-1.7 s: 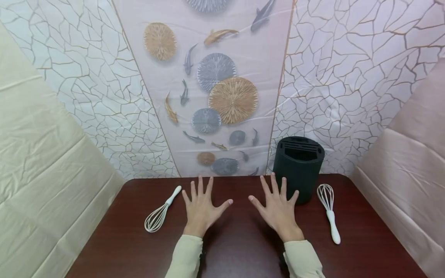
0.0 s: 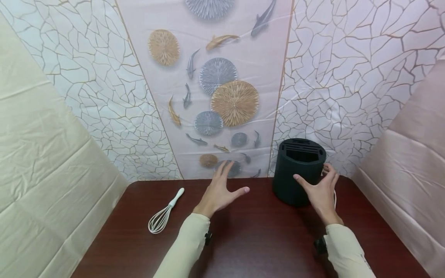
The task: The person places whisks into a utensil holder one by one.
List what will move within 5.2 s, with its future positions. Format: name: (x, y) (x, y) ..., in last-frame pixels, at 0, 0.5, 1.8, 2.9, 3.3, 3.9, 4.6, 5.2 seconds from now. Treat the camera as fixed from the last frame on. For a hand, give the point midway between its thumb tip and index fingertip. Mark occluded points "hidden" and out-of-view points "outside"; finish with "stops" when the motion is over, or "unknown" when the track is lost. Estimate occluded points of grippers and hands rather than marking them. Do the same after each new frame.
dark green utensil holder: (299, 171) (299, 172) (292, 175) (276, 178) (265, 177) (246, 176) (229, 178) (229, 177)
left hand: (246, 173) (258, 173) (287, 156) unknown
right hand: (315, 167) (315, 163) (308, 165) (289, 168) (277, 166) (259, 166) (240, 167) (245, 167)

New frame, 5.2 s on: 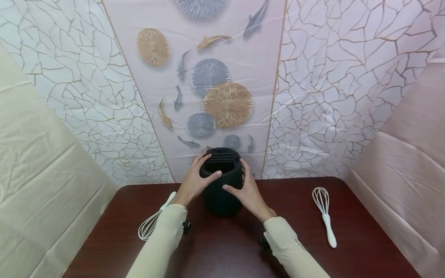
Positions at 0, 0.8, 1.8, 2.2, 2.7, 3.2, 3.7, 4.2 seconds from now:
white whisk: (325, 217) (325, 217) (325, 217) (327, 219) (324, 215) (319, 205) (310, 198) (300, 193)
right hand: (238, 171) (282, 187) (330, 202) (329, 209) (327, 206) (325, 193) (316, 187) (306, 181)

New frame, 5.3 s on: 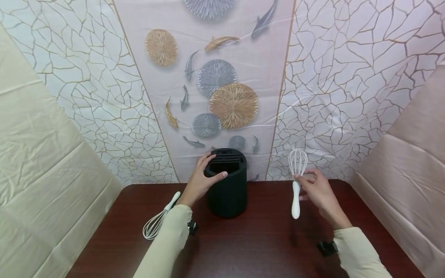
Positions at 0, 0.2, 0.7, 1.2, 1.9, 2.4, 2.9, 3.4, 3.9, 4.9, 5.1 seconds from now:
white whisk: (296, 185) (294, 182) (289, 177) (285, 172) (279, 168) (276, 167) (271, 163) (268, 160) (262, 156) (250, 151) (249, 151)
right hand: (302, 173) (300, 170) (296, 164) (292, 161) (282, 160) (279, 159) (275, 157) (272, 155) (267, 151) (255, 147) (253, 145)

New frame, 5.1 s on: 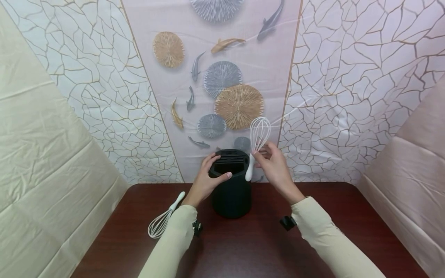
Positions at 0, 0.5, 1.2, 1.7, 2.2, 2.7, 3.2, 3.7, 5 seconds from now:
white whisk: (254, 152) (253, 147) (251, 144) (245, 153) (243, 159) (240, 162) (239, 164) (237, 164) (231, 164)
right hand: (258, 147) (258, 142) (256, 138) (252, 146) (251, 149) (247, 149) (244, 153) (240, 160) (241, 157)

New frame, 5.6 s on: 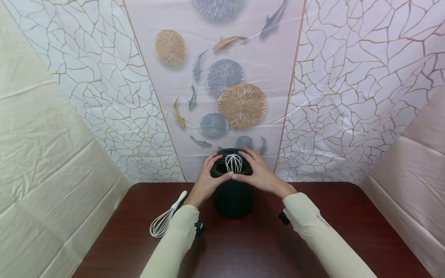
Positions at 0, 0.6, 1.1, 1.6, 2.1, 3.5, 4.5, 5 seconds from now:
white whisk: (170, 212) (170, 212) (170, 212) (170, 212) (170, 212) (175, 211) (183, 214) (185, 215)
left hand: (232, 163) (232, 163) (230, 163) (208, 166) (191, 181) (168, 223) (166, 220) (166, 218)

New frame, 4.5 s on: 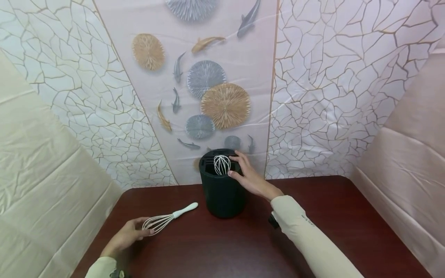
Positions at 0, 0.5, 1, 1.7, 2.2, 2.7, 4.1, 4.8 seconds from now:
white whisk: (171, 217) (173, 219) (173, 223) (174, 234) (173, 232) stops
left hand: (158, 224) (157, 222) (161, 223) (163, 220) (158, 213) (156, 222) (177, 215) (178, 225)

